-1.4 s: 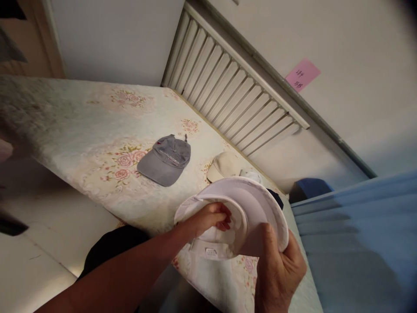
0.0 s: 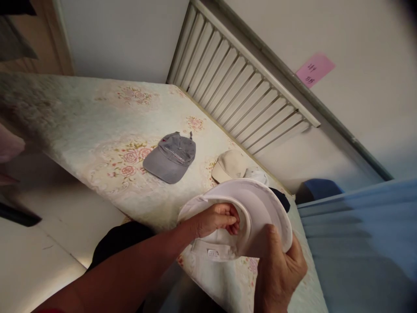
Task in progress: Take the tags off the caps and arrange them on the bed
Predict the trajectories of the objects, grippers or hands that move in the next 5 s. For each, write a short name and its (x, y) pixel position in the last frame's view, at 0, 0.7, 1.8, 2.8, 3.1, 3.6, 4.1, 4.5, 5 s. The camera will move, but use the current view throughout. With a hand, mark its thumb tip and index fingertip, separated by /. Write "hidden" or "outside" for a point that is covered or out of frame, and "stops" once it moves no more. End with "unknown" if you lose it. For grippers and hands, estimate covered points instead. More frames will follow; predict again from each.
white CK logo cap: (236, 220) (239, 223) (276, 303) (268, 296) (267, 293) outside outside outside outside
left hand: (240, 223)/(239, 224) (239, 250)/(241, 246) (279, 282)/(280, 272) (234, 257)/(235, 255) (225, 268)/(227, 256) (239, 311)/(238, 304) (267, 270)/(280, 308) (255, 291)/(262, 291) outside
right hand: (270, 225)/(272, 222) (274, 223)/(269, 230) outside/(332, 298) outside outside outside/(352, 311) outside outside outside

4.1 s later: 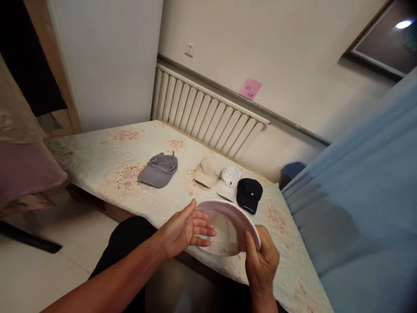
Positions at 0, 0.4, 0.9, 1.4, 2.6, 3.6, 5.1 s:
white CK logo cap: (225, 227) (219, 221) (216, 225) (218, 238) (239, 213) stops
left hand: (196, 199)/(207, 217) (200, 217)/(206, 219) (198, 235)/(207, 231) (194, 251)/(203, 247) (221, 216)/(224, 212) (219, 219)/(226, 212) (154, 187)/(152, 186)
right hand: (248, 232)/(242, 233) (240, 250)/(236, 241) (246, 261)/(243, 253) (233, 261)/(225, 259) (249, 228)/(247, 227) (252, 230)/(251, 230) unknown

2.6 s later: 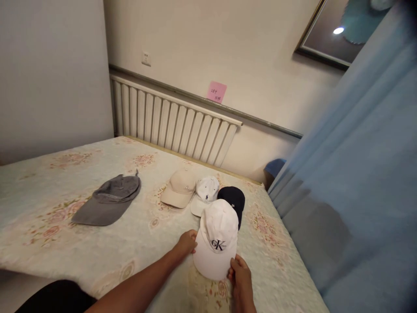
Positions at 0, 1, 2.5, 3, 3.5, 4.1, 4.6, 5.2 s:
white CK logo cap: (216, 238) (215, 242) (208, 247) stops
gray baseball cap: (109, 200) (109, 200) (109, 200) (115, 206) (136, 250) (143, 265) (143, 265) (151, 264)
left hand: (196, 247)/(199, 241) (191, 254)/(199, 242) (93, 230)/(89, 229) (107, 222)/(104, 216) (132, 288)/(129, 281) (138, 307)/outside (140, 236)/(135, 240) (154, 222)/(162, 222)

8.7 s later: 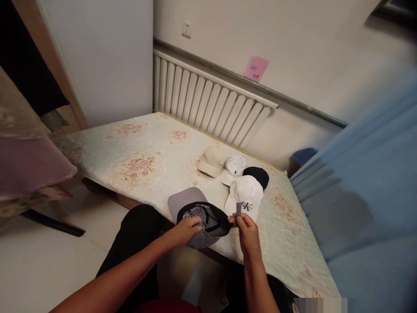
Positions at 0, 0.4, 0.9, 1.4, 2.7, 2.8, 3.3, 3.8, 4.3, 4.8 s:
gray baseball cap: (199, 218) (197, 219) (194, 220) (207, 205) (209, 211) stops
left hand: (201, 229)/(201, 232) (201, 235)/(197, 237) (196, 235)/(193, 238) (204, 194)/(204, 196) (203, 221)/(202, 224) (203, 221)/(202, 224) (204, 222)/(204, 226) (205, 225)/(206, 222) (203, 224)/(205, 221) (199, 225)/(203, 220)
right hand: (237, 216)/(233, 217) (222, 214)/(220, 217) (210, 216)/(212, 222) (227, 196)/(226, 199) (215, 218)/(214, 220) (213, 218)/(211, 223) (208, 221)/(208, 223) (210, 220)/(211, 226) (213, 221)/(213, 214) (228, 203)/(226, 201)

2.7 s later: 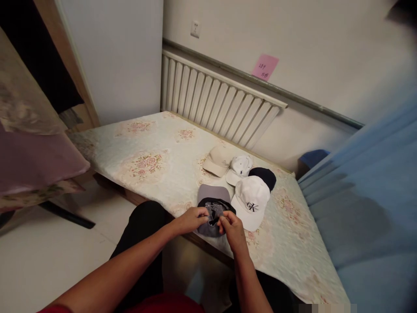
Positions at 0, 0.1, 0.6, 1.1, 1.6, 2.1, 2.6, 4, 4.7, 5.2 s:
right hand: (220, 217)/(219, 219) (218, 217)/(217, 222) (213, 220)/(213, 222) (215, 218)/(216, 224) (218, 219)/(218, 213) (234, 203)/(231, 200) (223, 211)/(223, 212) (214, 220)/(213, 225) (213, 220)/(211, 220) (208, 226)/(207, 216)

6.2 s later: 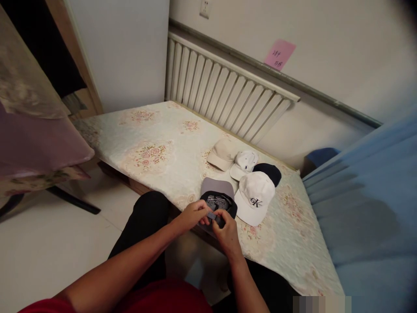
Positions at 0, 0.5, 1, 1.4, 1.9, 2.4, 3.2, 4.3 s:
left hand: (210, 211)/(210, 213) (209, 211)/(209, 213) (209, 205)/(210, 208) (209, 217)/(213, 216) (212, 221)/(211, 219) (215, 214)/(211, 219) (210, 220)/(209, 219) (207, 219)/(207, 220)
right hand: (215, 220)/(213, 216) (216, 223)/(214, 217) (217, 220)/(217, 215) (216, 221)/(218, 215) (215, 224)/(215, 216) (216, 219)/(215, 216) (221, 225)/(217, 213) (219, 229)/(214, 225)

